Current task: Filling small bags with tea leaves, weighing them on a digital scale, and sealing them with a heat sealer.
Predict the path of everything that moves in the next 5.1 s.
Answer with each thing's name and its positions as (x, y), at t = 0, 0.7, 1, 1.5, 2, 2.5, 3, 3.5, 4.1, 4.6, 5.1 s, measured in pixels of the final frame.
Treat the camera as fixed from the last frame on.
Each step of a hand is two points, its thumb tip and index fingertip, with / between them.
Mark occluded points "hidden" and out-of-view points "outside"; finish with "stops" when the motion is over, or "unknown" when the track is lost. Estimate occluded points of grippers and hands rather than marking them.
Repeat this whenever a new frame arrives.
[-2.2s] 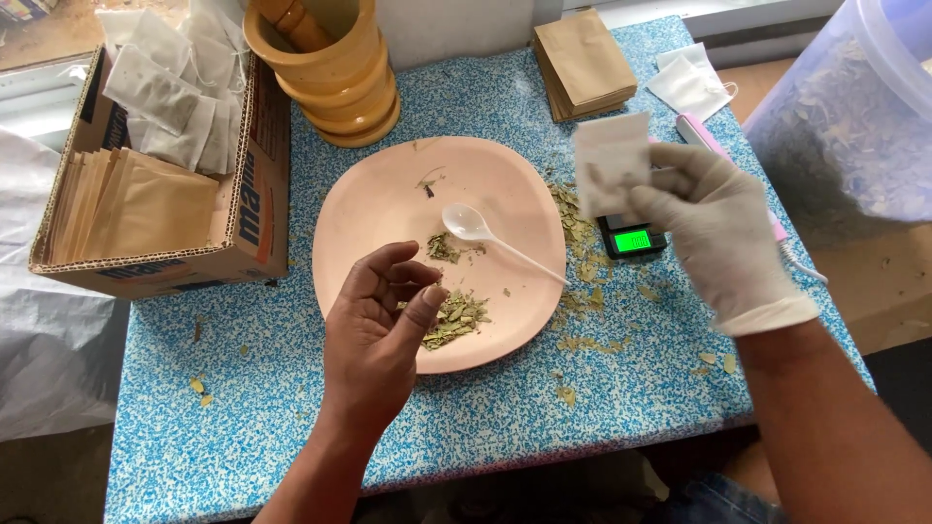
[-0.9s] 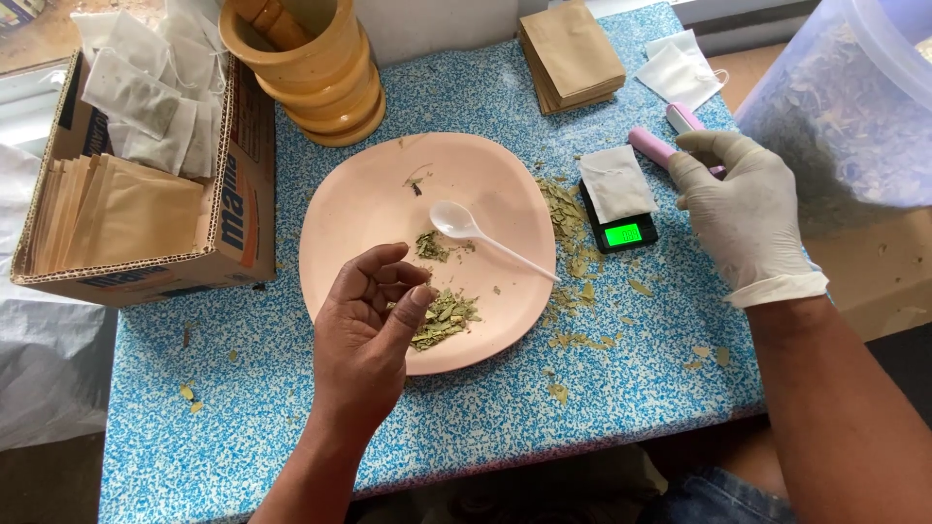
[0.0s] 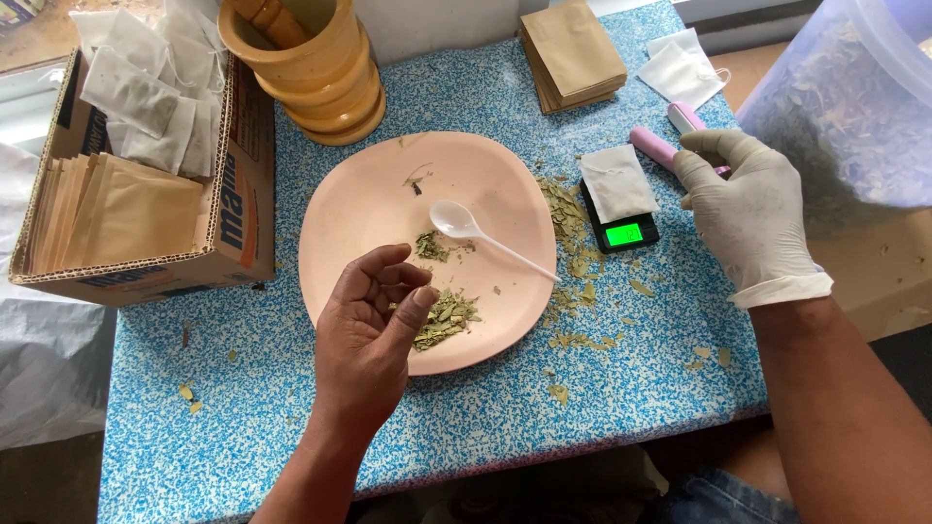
white filled tea bag: (617, 182) (617, 182) (617, 182) (617, 182) (618, 189) (593, 176) (393, 330) (367, 318) (355, 276) (365, 280) (404, 289)
pink heat sealer: (684, 157) (684, 157) (684, 157) (684, 157) (684, 157) (684, 157) (684, 157) (684, 157) (698, 164) (704, 140) (431, 305)
left hand: (426, 295)/(410, 254) (426, 293)/(412, 254) (428, 294)/(412, 253) (422, 291)/(406, 251) (410, 285)/(396, 247) (406, 288)/(402, 253) (367, 303)/(397, 239) (345, 305)/(355, 295) (337, 274)/(345, 259) (348, 276)/(357, 259) (387, 300)/(397, 285)
right hand: (673, 152)/(673, 143) (672, 151)/(669, 146) (668, 154)/(666, 151) (684, 123)/(687, 104) (606, 150)/(591, 155) (594, 144)/(591, 151) (400, 301)/(362, 301) (408, 268)/(369, 238) (684, 198)/(718, 153) (692, 177)/(721, 131) (461, 335)/(447, 246)

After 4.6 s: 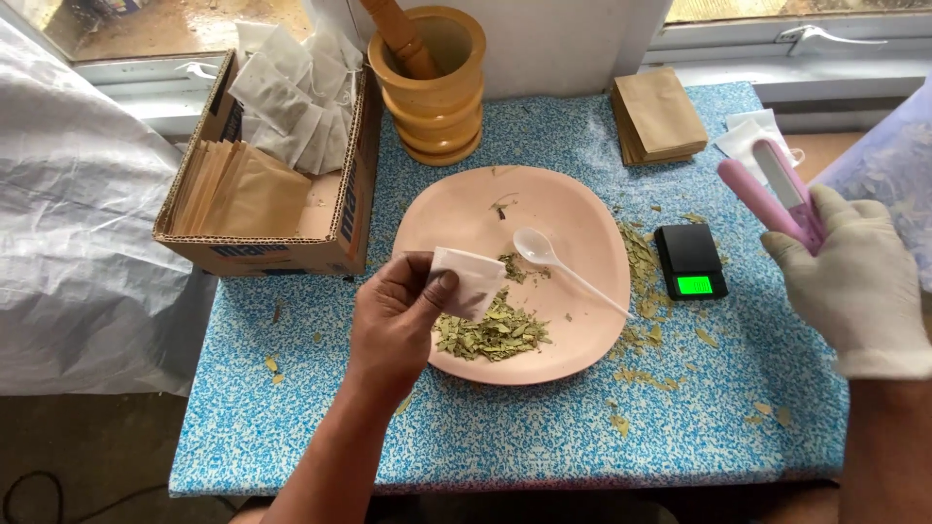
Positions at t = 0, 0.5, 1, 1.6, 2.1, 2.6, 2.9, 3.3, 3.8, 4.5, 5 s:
white filled tea bag: (467, 284) (505, 297) (499, 330) (501, 335) (498, 332) (503, 321) (500, 314) (499, 314) (503, 318) (508, 324) (508, 325)
pink heat sealer: (786, 208) (556, 309) (542, 307) (545, 310) (541, 310) (543, 305) stops
left hand: (454, 278)/(460, 264) (489, 304)/(496, 293) (490, 306)/(496, 288) (491, 308)/(498, 287) (489, 307)/(497, 289) (491, 309)/(495, 283) (481, 303)/(484, 279) (476, 300)/(478, 278) (482, 306)/(484, 283) (493, 314)/(497, 294) (497, 323)/(501, 302)
right hand: (768, 240)/(798, 202) (551, 347)/(551, 265) (543, 343)/(548, 274) (543, 346)/(550, 275) (544, 338)/(550, 281) (547, 332)/(551, 278) (550, 332)/(558, 277) stops

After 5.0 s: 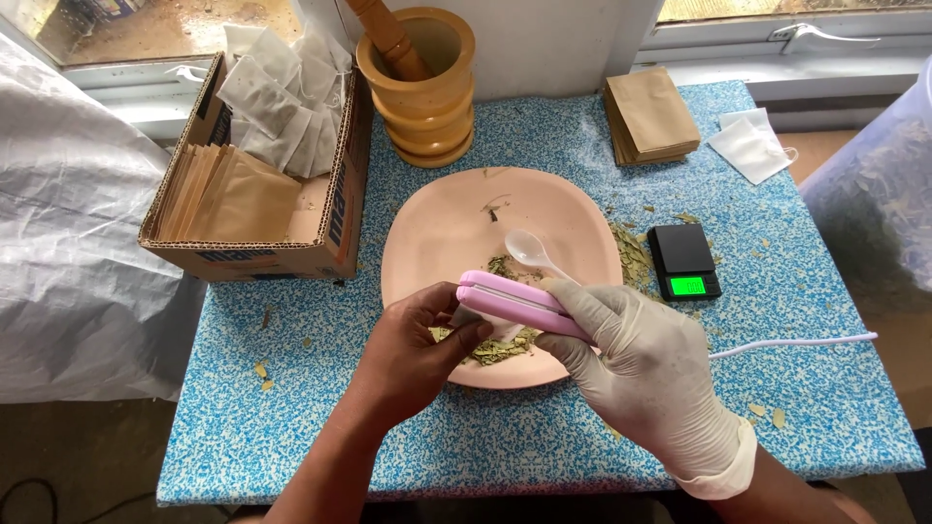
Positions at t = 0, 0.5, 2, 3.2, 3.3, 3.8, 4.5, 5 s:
white filled tea bag: (498, 329) (498, 333) (498, 334) (486, 307) (481, 306) (463, 308) (455, 330) (457, 335)
pink heat sealer: (533, 306) (529, 311) (528, 314) (575, 280) (626, 242) (781, 214) (773, 248) (773, 248)
left hand: (487, 327)/(491, 305) (493, 324)/(499, 300) (493, 324)/(502, 303) (484, 311)/(485, 313) (476, 308)/(479, 310) (463, 311)/(470, 293) (449, 326)/(453, 311) (444, 298)/(433, 271)
right hand: (543, 335)/(549, 276) (537, 338)/(539, 287) (534, 342)/(543, 289) (562, 318)/(580, 256) (620, 270)/(614, 234) (755, 235)/(784, 221) (748, 190)/(778, 167) (682, 127)/(703, 110)

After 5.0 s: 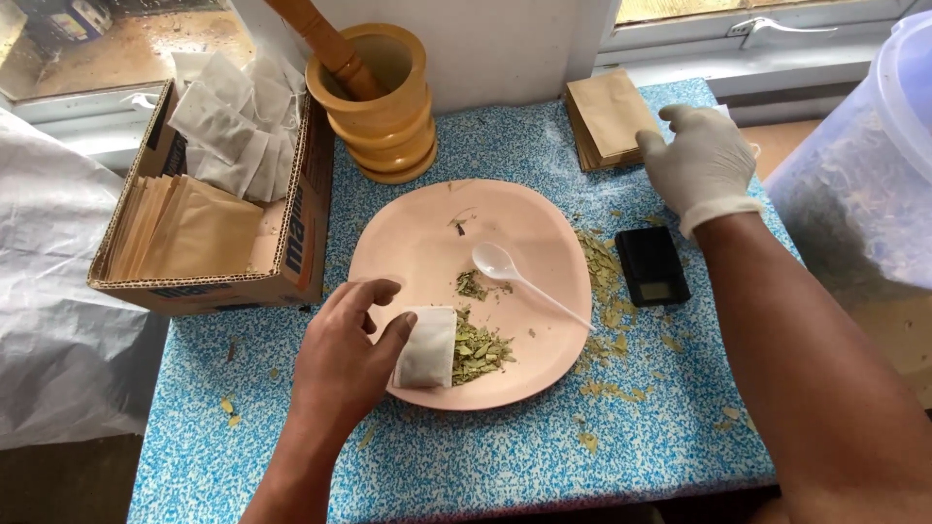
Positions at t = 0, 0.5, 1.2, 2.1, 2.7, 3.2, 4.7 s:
brown paper pouch: (612, 112) (612, 110) (591, 113) (428, 328) (435, 332) (424, 342) (423, 351)
left hand: (411, 319)/(400, 291) (406, 314)/(395, 290) (401, 312)/(396, 291) (404, 316)/(396, 281) (445, 331)/(431, 290) (453, 345)/(421, 295) (440, 355)/(434, 311)
right hand: (643, 129)/(664, 111) (627, 140)/(659, 136) (654, 134)/(648, 110) (499, 323)/(500, 256) (489, 331)/(502, 257) (482, 327)/(480, 277) (460, 348)/(453, 303)

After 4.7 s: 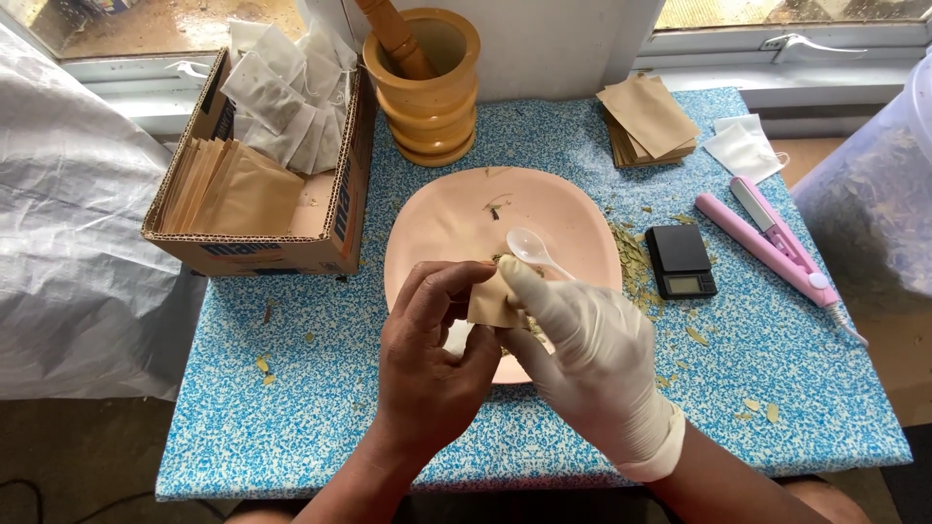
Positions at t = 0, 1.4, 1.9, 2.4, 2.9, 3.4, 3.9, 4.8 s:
brown paper pouch: (492, 301) (492, 277) (486, 290) (492, 285) (484, 291) (504, 302) (499, 311) (491, 335)
left hand: (489, 318)/(493, 271) (508, 322)/(496, 286) (465, 290)/(462, 265) (465, 290)/(468, 287) (436, 282)/(449, 275) (440, 294)/(462, 280) (421, 317)/(460, 263) (453, 287)/(452, 276)
right hand: (505, 315)/(512, 266) (527, 300)/(523, 286) (538, 292)/(538, 286) (520, 309)/(528, 282) (509, 330)/(504, 297) (504, 328)/(501, 288) (513, 328)/(533, 238) (500, 348)/(523, 262)

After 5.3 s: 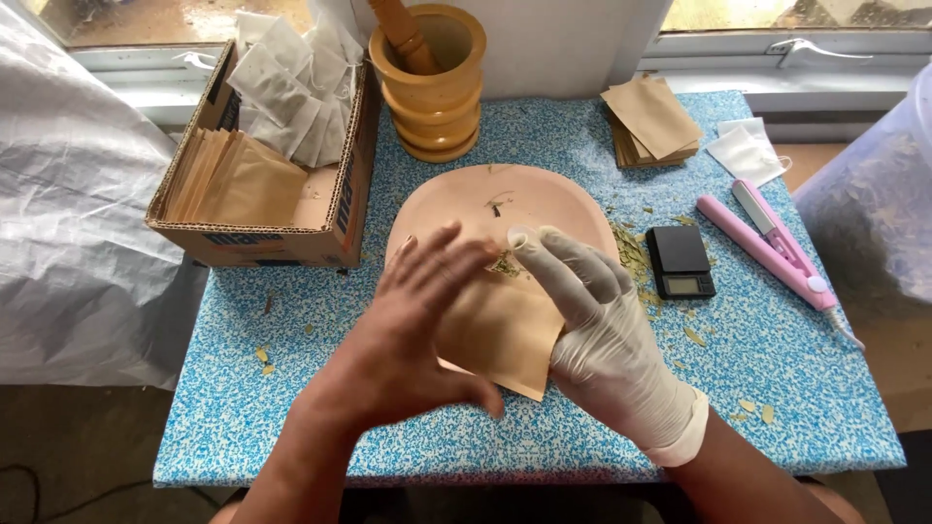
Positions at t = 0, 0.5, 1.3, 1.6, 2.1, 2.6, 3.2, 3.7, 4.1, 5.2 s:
white filled tea bag: (467, 326) (467, 326) (467, 326) (467, 326) (467, 326) (467, 326) (467, 326) (467, 326) (467, 326) (463, 272)
brown paper pouch: (495, 329) (504, 352) (479, 323) (488, 335) (500, 349) (492, 346) (475, 348) (472, 366) (429, 361) (408, 310)
left hand: (506, 422)/(496, 248) (494, 396)/(530, 288) (472, 362)/(489, 260) (488, 368)/(508, 273) (483, 379)/(520, 288) (459, 375)/(495, 285) (441, 386)/(472, 289) (439, 393)/(472, 320) (411, 391)/(438, 311) (410, 338)/(402, 262)
right hand: (545, 308)/(528, 250) (572, 325)/(508, 264) (516, 338)/(502, 331) (527, 334)/(533, 363) (524, 352)/(545, 371) (549, 354)/(555, 365) (534, 336)/(524, 362) (526, 347)/(534, 363) (481, 364)/(449, 374) (503, 244)/(510, 256)

